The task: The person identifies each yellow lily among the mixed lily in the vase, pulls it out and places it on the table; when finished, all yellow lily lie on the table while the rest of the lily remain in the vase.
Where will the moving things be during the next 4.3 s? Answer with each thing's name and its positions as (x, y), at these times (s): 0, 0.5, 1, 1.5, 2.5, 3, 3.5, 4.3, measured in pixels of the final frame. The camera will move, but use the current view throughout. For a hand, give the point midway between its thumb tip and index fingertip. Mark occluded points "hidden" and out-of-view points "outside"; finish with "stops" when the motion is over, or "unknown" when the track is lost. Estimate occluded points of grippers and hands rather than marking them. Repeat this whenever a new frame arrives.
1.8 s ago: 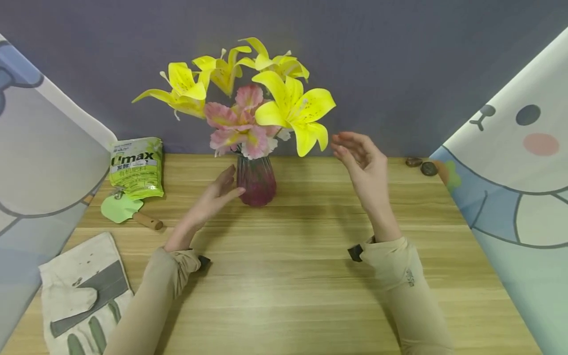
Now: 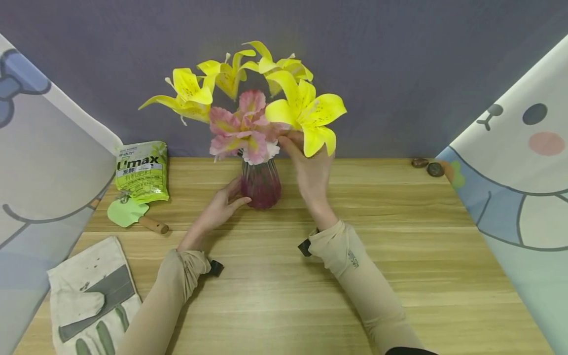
yellow lily: (305, 114) (332, 105) (360, 101) (373, 102) (409, 97) (419, 92) (428, 90) (466, 88)
right hand: (279, 130) (296, 124) (317, 114) (327, 110) (357, 101) (365, 98) (373, 95) (411, 93)

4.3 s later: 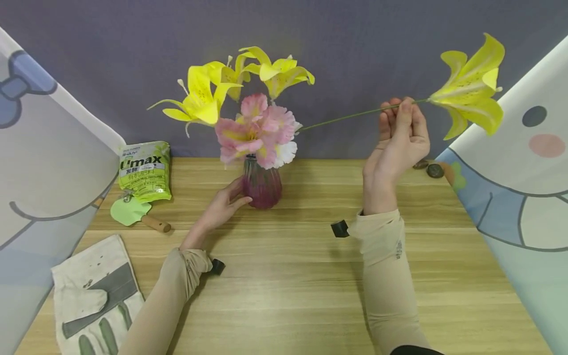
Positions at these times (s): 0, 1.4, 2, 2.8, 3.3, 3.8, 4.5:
yellow lily: (465, 91) (493, 92) (483, 82) (317, 154) (306, 162) (306, 162) (298, 162)
right hand: (411, 95) (442, 94) (436, 99) (318, 181) (306, 187) (305, 185) (310, 107)

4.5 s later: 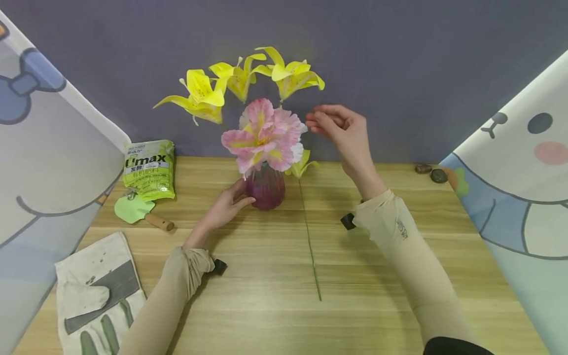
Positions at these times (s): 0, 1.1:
right hand: (314, 111) (272, 98)

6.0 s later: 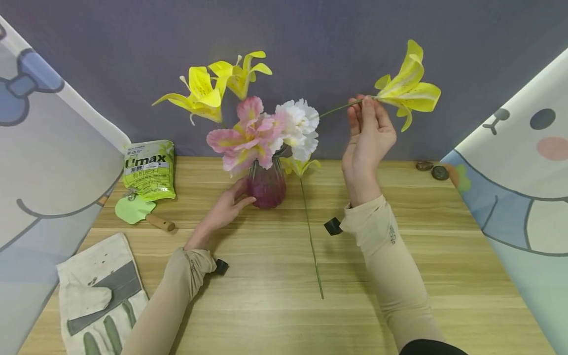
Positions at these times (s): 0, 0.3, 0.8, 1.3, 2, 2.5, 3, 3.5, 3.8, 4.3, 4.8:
yellow lily: (406, 88) (408, 85) (412, 77) (404, 68) (404, 71) (409, 79) (417, 58) (448, 55) (468, 57) (510, 65) (480, 56)
right hand: (370, 91) (373, 91) (378, 85) (369, 82) (351, 89) (353, 88) (365, 84) (395, 77) (416, 76) (459, 77) (431, 81)

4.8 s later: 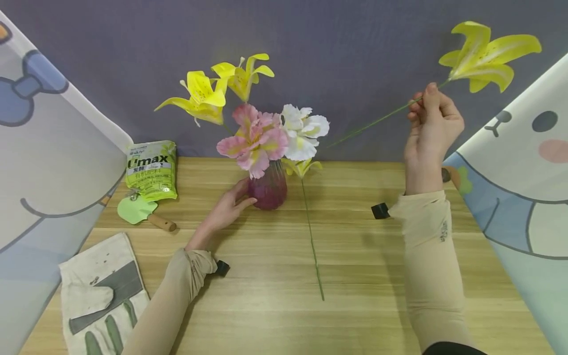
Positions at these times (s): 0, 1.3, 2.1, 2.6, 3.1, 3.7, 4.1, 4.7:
yellow lily: (483, 58) (348, 162) stops
yellow lily: (203, 100) (203, 100) (203, 100) (203, 100) (203, 100) (205, 102) (225, 94) (286, 85)
right hand: (434, 83) (351, 188) (356, 165) (281, 119) (224, 125) (220, 127) (231, 126) (270, 114)

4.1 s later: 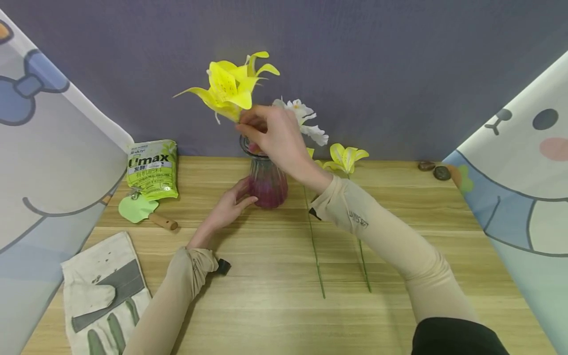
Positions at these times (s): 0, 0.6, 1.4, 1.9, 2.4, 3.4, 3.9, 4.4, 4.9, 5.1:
yellow lily: (225, 93) (286, 84) (322, 88) (330, 90) (331, 90) (358, 76) (377, 70) (404, 67) (437, 66) (448, 64)
right hand: (231, 125) (270, 113) (298, 111) (304, 113) (306, 112) (325, 97) (341, 91) (365, 85) (393, 77) (403, 76)

